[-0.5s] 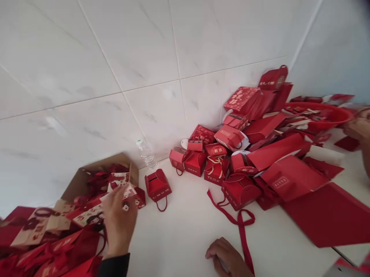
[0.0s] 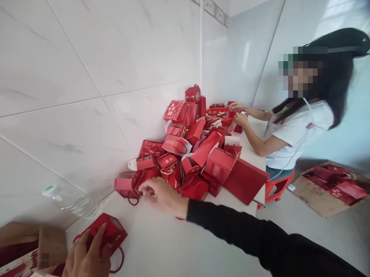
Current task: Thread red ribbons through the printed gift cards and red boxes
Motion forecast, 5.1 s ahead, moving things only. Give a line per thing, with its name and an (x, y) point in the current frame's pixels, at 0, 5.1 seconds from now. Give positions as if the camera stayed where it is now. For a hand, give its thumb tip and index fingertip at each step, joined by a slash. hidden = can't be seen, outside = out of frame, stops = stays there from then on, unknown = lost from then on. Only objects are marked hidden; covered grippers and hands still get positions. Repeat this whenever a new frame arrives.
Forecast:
small dark red box with cord handle: (104, 235) (97, 241)
right hand: (143, 194)/(143, 191) outside

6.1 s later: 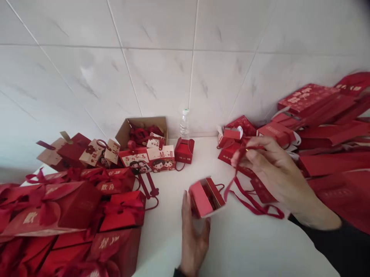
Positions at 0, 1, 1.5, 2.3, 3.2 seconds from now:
short red ribbon strap with stud: (238, 160) (267, 256) (266, 254) (257, 249) (253, 247)
right hand: (246, 153)/(245, 149) (270, 253)/(272, 256) (270, 255)/(269, 251) (267, 250)/(264, 248) (256, 245)/(254, 247)

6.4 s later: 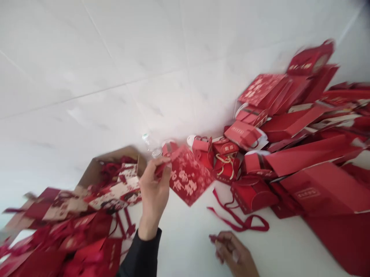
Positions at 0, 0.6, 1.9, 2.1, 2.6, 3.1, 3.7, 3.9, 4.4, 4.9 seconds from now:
red floral printed gift box: (188, 175) (186, 259) (186, 263) (184, 265) (186, 260) (192, 262) outside outside outside outside
short red ribbon strap with stud: (213, 239) (202, 265) (190, 263) (190, 262) (194, 261) (209, 276) (206, 274) outside outside outside
left hand: (169, 167)/(170, 160) (178, 261)/(178, 254) (181, 272)/(184, 262) (185, 275)/(184, 265) (189, 267)/(189, 263) outside outside outside outside outside
right hand: (221, 240)/(219, 247) (207, 267)/(201, 265) (189, 261)/(183, 258) (187, 255)/(185, 255) (187, 258)/(189, 258) outside/(195, 271) (211, 251)/(201, 250) (212, 259)/(200, 262) outside outside

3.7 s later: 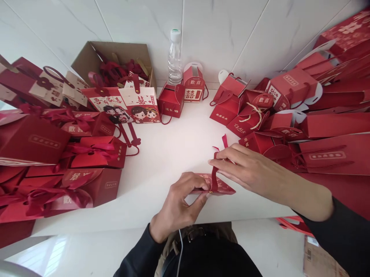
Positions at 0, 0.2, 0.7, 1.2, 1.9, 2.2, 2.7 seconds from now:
red floral printed gift box: (209, 184) (209, 183) (201, 181) stops
short red ribbon strap with stud: (214, 177) (217, 181) (220, 189) (221, 192) (221, 192) (222, 197) (224, 201)
right hand: (225, 165)/(212, 164) (224, 170)/(211, 169) (224, 184)/(212, 180) (227, 191)/(212, 186) (222, 196)/(210, 187) (225, 197)/(207, 187) (229, 204)/(213, 195)

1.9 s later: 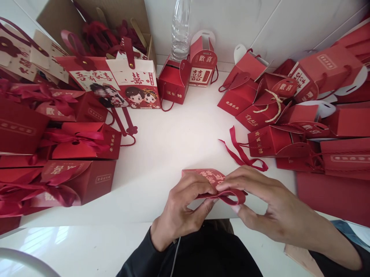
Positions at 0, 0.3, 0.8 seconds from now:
short red ribbon strap with stud: (232, 197) (234, 203) (235, 207)
right hand: (233, 201)/(219, 190) (236, 202)/(216, 191) (239, 209)/(222, 200)

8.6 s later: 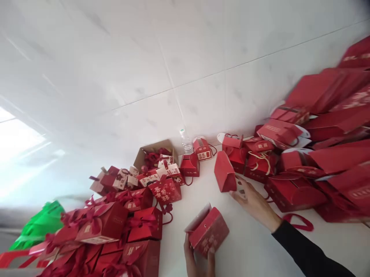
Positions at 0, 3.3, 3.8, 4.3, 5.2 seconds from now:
red floral gift box with open flap: hidden (211, 229) (209, 217) (204, 221) (204, 221)
red folded gift box: (225, 172) (237, 185) stops
brown cardboard box of ribbons: (156, 157) (111, 138) (132, 265) outside outside
right hand: (231, 190)/(233, 177) (256, 196)/(250, 182) (213, 207)/(205, 200) outside outside

